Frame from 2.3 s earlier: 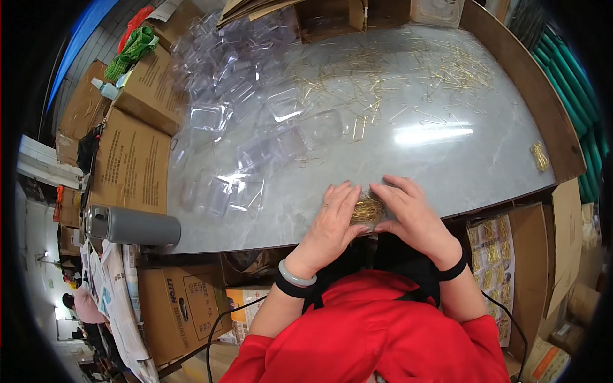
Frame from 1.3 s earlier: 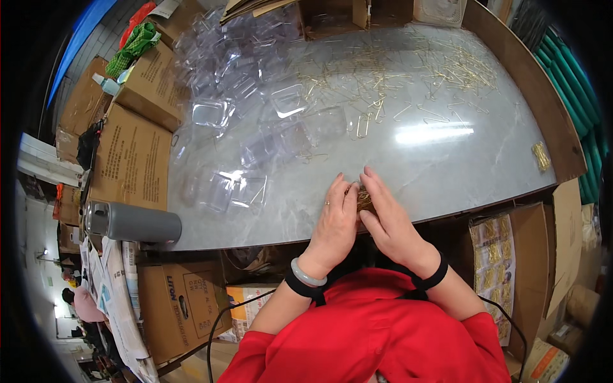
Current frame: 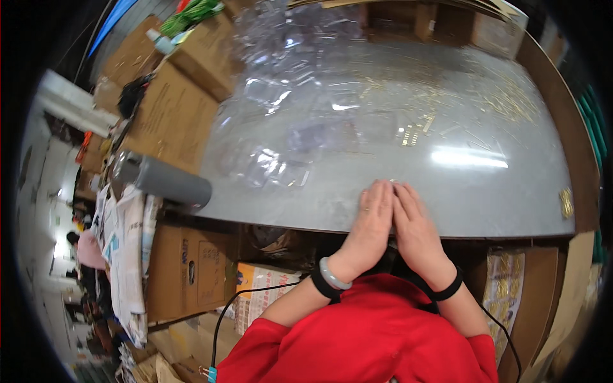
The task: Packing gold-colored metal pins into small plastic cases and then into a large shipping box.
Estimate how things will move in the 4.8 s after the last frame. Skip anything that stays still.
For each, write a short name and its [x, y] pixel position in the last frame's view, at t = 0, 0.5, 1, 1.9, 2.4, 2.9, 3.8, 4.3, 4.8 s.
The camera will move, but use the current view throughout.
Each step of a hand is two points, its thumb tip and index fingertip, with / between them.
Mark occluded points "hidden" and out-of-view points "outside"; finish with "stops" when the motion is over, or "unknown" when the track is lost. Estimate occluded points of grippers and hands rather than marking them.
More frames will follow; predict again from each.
clear plastic case: [293, 173] [295, 173] [310, 208] [356, 222] [370, 226] [371, 255] [361, 256] [376, 211] [391, 217]
bundle of gold pins: hidden [383, 202] [392, 195] [398, 195] [396, 195] [394, 198] [361, 250] [377, 210] [391, 216]
left hand: [381, 219]/[387, 184] [284, 185]/[278, 181] [314, 198]/[308, 197] [349, 235]/[341, 237] [344, 204]/[344, 214] [355, 243]/[350, 232] [363, 265]/[365, 227] [377, 223]/[368, 193] [383, 226]/[378, 192]
right hand: [400, 219]/[392, 192] [404, 217]/[392, 194] [406, 210]/[402, 188] [371, 243]/[375, 241] [409, 206]/[406, 179] [406, 208]/[402, 190] [381, 262]/[369, 249] [388, 223]/[382, 206] [399, 222]/[406, 195]

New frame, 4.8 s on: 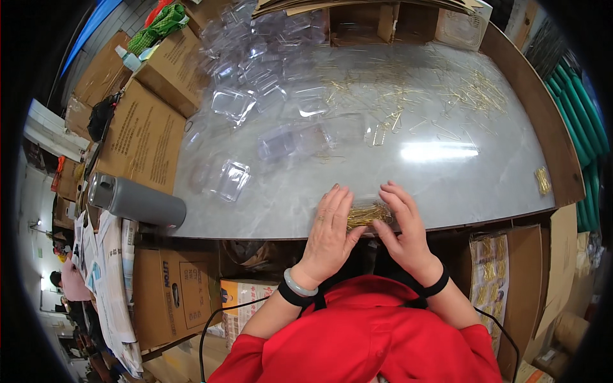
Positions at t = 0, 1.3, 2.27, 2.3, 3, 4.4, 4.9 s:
clear plastic case: [368, 216] [368, 214] [359, 215] [363, 210] [330, 193] [316, 182] [316, 182]
bundle of gold pins: [368, 215] [368, 214] [360, 215] [364, 211] [332, 193] [316, 182] [316, 182]
small bunch of gold pins: [388, 123] [388, 123] [388, 123] [388, 123] [387, 158] [390, 181] [388, 195]
left hand: [361, 227]/[351, 194] [356, 228]/[361, 204] [357, 235]/[351, 193] [358, 235]/[355, 197] [334, 223]/[326, 190] [372, 222]/[367, 191] [387, 224]/[378, 179]
right hand: [376, 221]/[380, 193] [381, 219]/[382, 197] [365, 229]/[369, 188] [369, 222]/[374, 181] [396, 186]/[390, 158] [404, 211]/[399, 189] [406, 216]/[405, 199]

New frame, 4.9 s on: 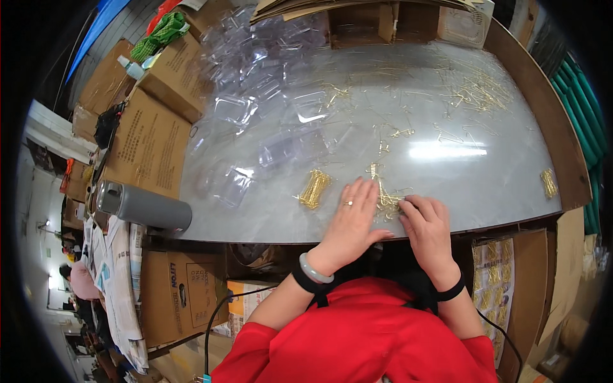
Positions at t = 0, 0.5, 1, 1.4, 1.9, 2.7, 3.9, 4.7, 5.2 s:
clear plastic case: [314, 189] [314, 189] [314, 189] [314, 189] [314, 189] [314, 189] [314, 189] [303, 191] [300, 212]
bundle of gold pins: [314, 189] [314, 189] [314, 189] [314, 189] [314, 189] [314, 189] [314, 189] [303, 190] [299, 211]
small bunch of gold pins: [386, 200] [391, 197] [385, 208] [384, 210] [382, 212] hidden [364, 215] stops
left hand: [386, 228]/[377, 184] [388, 221]/[389, 189] [388, 228]/[378, 190] [379, 225]/[382, 190] [380, 222]/[376, 188] [374, 224]/[377, 197] [362, 223]/[362, 197] [295, 206]/[297, 210] [292, 226]/[295, 230]
right hand: [405, 221]/[404, 203] [399, 163]/[385, 142] [411, 213]/[402, 193] [391, 217]/[389, 180] [387, 229]/[384, 198] [383, 226]/[377, 189] [385, 222]/[373, 206] [382, 218]/[378, 204] [386, 219]/[380, 206]

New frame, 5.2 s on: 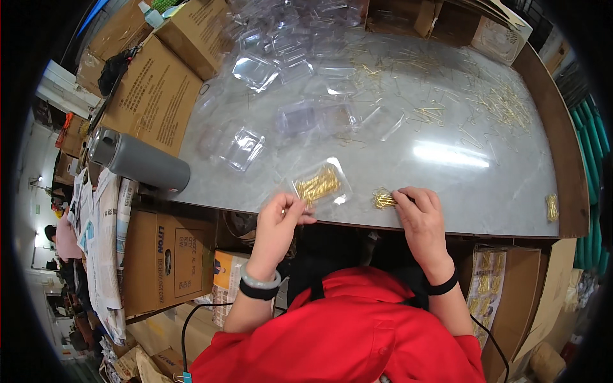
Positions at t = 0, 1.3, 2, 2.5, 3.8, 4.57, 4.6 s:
clear plastic case: [319, 186] [374, 207] [390, 217] [398, 213] [400, 199] [388, 203] [387, 203]
bundle of gold pins: [318, 184] [374, 207] [389, 216] [399, 212] [400, 199] [388, 202] [387, 201]
left hand: [301, 200]/[303, 205] [354, 212]/[349, 195] [375, 226]/[378, 185] [376, 225]/[382, 192] [375, 215]/[377, 186] [371, 225]/[364, 171] [368, 226]/[360, 168]
right hand: [400, 208]/[397, 194] [390, 205]/[388, 194] [418, 205]/[414, 191] [408, 210]/[409, 193] [408, 195]/[413, 176] [369, 224]/[386, 187] [367, 222]/[384, 184]

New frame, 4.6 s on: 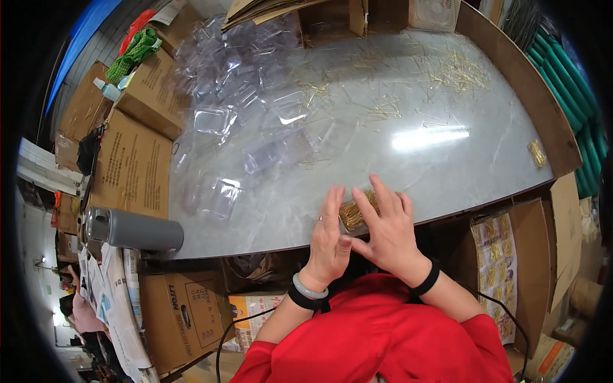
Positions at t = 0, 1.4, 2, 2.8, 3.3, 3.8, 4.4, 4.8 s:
clear plastic case: [358, 213] [379, 192] [371, 193] [381, 195] [388, 189] [402, 189] [397, 193] [392, 192]
bundle of gold pins: [357, 212] [379, 192] [370, 193] [381, 195] [388, 187] [402, 188] [397, 192] [391, 192]
left hand: [350, 238]/[330, 186] [391, 229]/[368, 180] [365, 236]/[332, 174] [390, 240]/[365, 180] [386, 214]/[375, 178] [385, 210]/[382, 177] [395, 227]/[371, 173] [393, 213]/[376, 172]
right hand: [354, 233]/[357, 193] [379, 219]/[382, 175] [371, 213]/[380, 170] [372, 207]/[382, 177] [382, 210]/[396, 163] [393, 215]/[404, 168] [381, 209]/[386, 174] [392, 208]/[398, 168]

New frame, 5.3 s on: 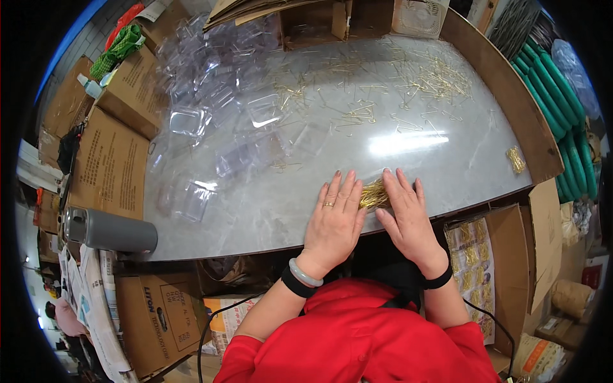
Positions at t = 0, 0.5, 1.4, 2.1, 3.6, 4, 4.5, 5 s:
clear plastic case: [373, 195] [366, 202] [501, 162] [507, 167] stops
bundle of gold pins: [373, 195] [365, 202] [501, 162] [507, 167] stops
loose bunch of gold pins: [357, 115] [357, 115] [357, 115] hidden [376, 156] [378, 171] [381, 167] [367, 174]
left hand: [363, 211]/[358, 181] [355, 215]/[353, 178] [355, 227]/[346, 186] [374, 229]/[357, 196] [337, 213]/[323, 182] [334, 213]/[329, 185] [317, 204]/[314, 182] [320, 205]/[323, 185]
right hand: [379, 212]/[386, 175] [357, 225]/[362, 182] [490, 163]/[510, 158] [331, 85]/[336, 68] [381, 186]/[387, 162] [390, 220]/[394, 218] [377, 208]/[381, 208] [364, 207]/[365, 204]

